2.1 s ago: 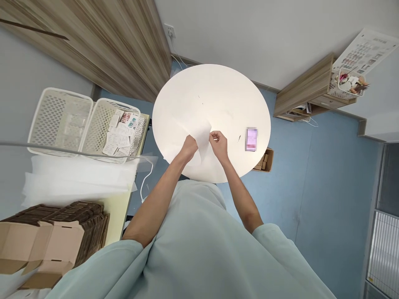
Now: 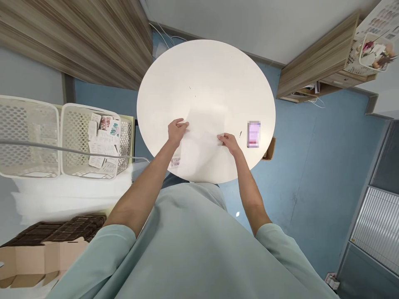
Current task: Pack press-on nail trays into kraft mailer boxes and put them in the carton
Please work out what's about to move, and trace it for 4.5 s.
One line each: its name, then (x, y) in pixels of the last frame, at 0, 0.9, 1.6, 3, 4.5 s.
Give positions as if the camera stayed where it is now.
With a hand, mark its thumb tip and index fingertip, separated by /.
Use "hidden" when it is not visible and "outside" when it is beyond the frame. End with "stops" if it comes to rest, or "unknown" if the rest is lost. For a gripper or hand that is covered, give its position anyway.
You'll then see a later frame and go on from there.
white foam wrapping sheet: (203, 141) (207, 144) (207, 143) (214, 139) (204, 142)
press-on nail tray: (176, 160) hidden hidden (210, 163) (204, 168)
left hand: (189, 123)/(184, 120) (196, 147)/(190, 140) (188, 166)/(184, 150) (204, 167)/(208, 154) (200, 161)/(199, 163)
right hand: (216, 135)/(219, 138) (216, 158)/(219, 154) (226, 157)/(229, 154) (228, 167)/(228, 168) (209, 162)/(211, 163)

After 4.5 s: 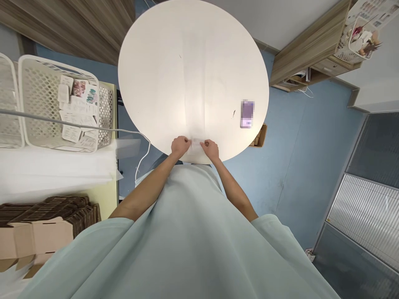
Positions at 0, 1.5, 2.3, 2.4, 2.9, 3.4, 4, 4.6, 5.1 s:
left hand: (191, 141)/(190, 143) (196, 143)/(195, 139) (192, 132)/(195, 121) (192, 134)/(198, 125) (194, 152)/(195, 137) (188, 135)/(188, 136) (191, 135)/(189, 120) (190, 156)/(195, 141) (194, 138)/(189, 140)
right hand: (200, 143)/(202, 144) (204, 143)/(201, 138) (201, 132)/(200, 127) (198, 134)/(197, 126) (199, 149)/(198, 138) (198, 133)/(201, 137) (196, 129)/(193, 119) (197, 154)/(196, 144) (201, 139)/(201, 138)

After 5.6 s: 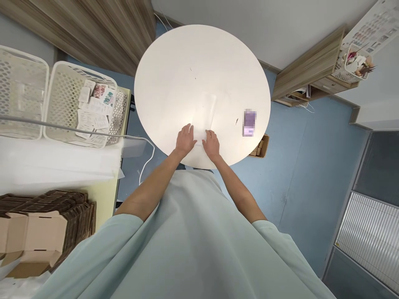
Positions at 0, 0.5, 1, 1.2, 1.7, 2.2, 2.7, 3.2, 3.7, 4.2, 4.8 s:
white foam wrapping sheet: (202, 123) (203, 128) (200, 130) (200, 126) (200, 125) (200, 130) (199, 134) (199, 130) (198, 134) (197, 138) (198, 130)
left hand: (198, 139)/(195, 128) (196, 147)/(199, 136) (194, 147)/(195, 142) (195, 138)/(191, 143) (196, 134)/(194, 124) (197, 146)/(201, 137) (197, 144)/(195, 141) (196, 135)/(189, 138) (193, 142)/(200, 134) (195, 140)/(196, 136) (194, 134)/(195, 129)
right hand: (204, 139)/(205, 130) (198, 148)/(201, 136) (203, 148)/(203, 143) (204, 140)/(205, 143) (205, 135)/(204, 130) (203, 148)/(200, 137) (204, 145)/(203, 140) (206, 135)/(208, 131) (199, 144)/(200, 135) (199, 140)/(199, 137) (204, 132)/(200, 128)

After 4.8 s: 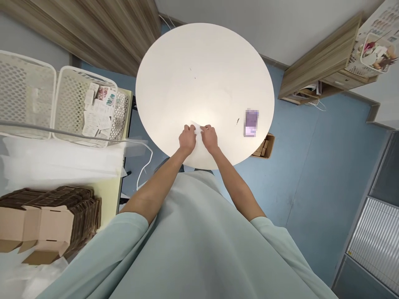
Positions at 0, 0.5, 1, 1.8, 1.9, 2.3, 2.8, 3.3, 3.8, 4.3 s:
white foam wrapping sheet: (198, 130) (181, 138) (170, 142) (174, 144) stops
flat kraft mailer box: (32, 233) (32, 233) (32, 233) (21, 234) (19, 234) (24, 229) outside outside (175, 154) (210, 123)
left hand: (193, 134)/(194, 129) (174, 151)/(180, 143) (144, 174)/(138, 157) (75, 223)/(77, 216) (72, 223)/(77, 216) (61, 225)/(75, 214) outside (16, 248)/(18, 231) (183, 171)/(197, 163) (213, 151)/(219, 146)
right hand: (203, 133)/(200, 128) (181, 148)/(182, 147) (152, 158)/(154, 150) (48, 226)/(53, 221) (50, 226)/(54, 220) (79, 218)/(82, 215) (47, 233)/(64, 226) outside/(15, 214) (214, 159)/(216, 160) (234, 145)/(234, 146)

